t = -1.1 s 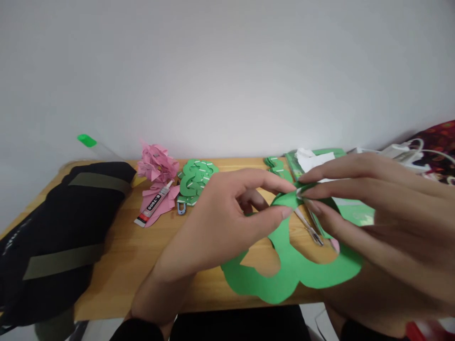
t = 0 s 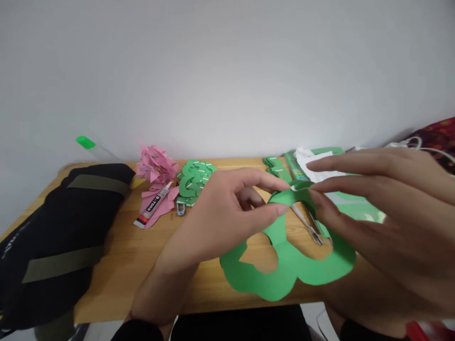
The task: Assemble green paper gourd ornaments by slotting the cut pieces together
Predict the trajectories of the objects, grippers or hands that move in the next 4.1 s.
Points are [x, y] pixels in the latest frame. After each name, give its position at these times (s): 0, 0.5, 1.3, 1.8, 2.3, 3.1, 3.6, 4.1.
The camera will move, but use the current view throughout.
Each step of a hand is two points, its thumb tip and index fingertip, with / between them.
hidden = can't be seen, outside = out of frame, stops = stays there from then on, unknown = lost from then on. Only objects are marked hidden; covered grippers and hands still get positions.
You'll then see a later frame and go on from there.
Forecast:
green paper gourd cutout: [286, 254] [283, 246] [279, 240] [282, 244] [286, 259] [280, 260] [282, 259] [287, 262]
left hand: [285, 208]/[289, 195] [284, 205]/[284, 193] [279, 202]/[277, 192] [283, 205]/[281, 195] [288, 213]/[293, 201] [301, 200]/[294, 214] [299, 199]/[300, 214] [297, 210]/[303, 214]
right hand: [328, 189]/[320, 203] [341, 154]/[342, 157] [339, 160]/[335, 160] [338, 149]/[330, 146] [313, 197]/[309, 190] [310, 212]/[305, 208] [306, 207]/[309, 206] [310, 203]/[315, 208]

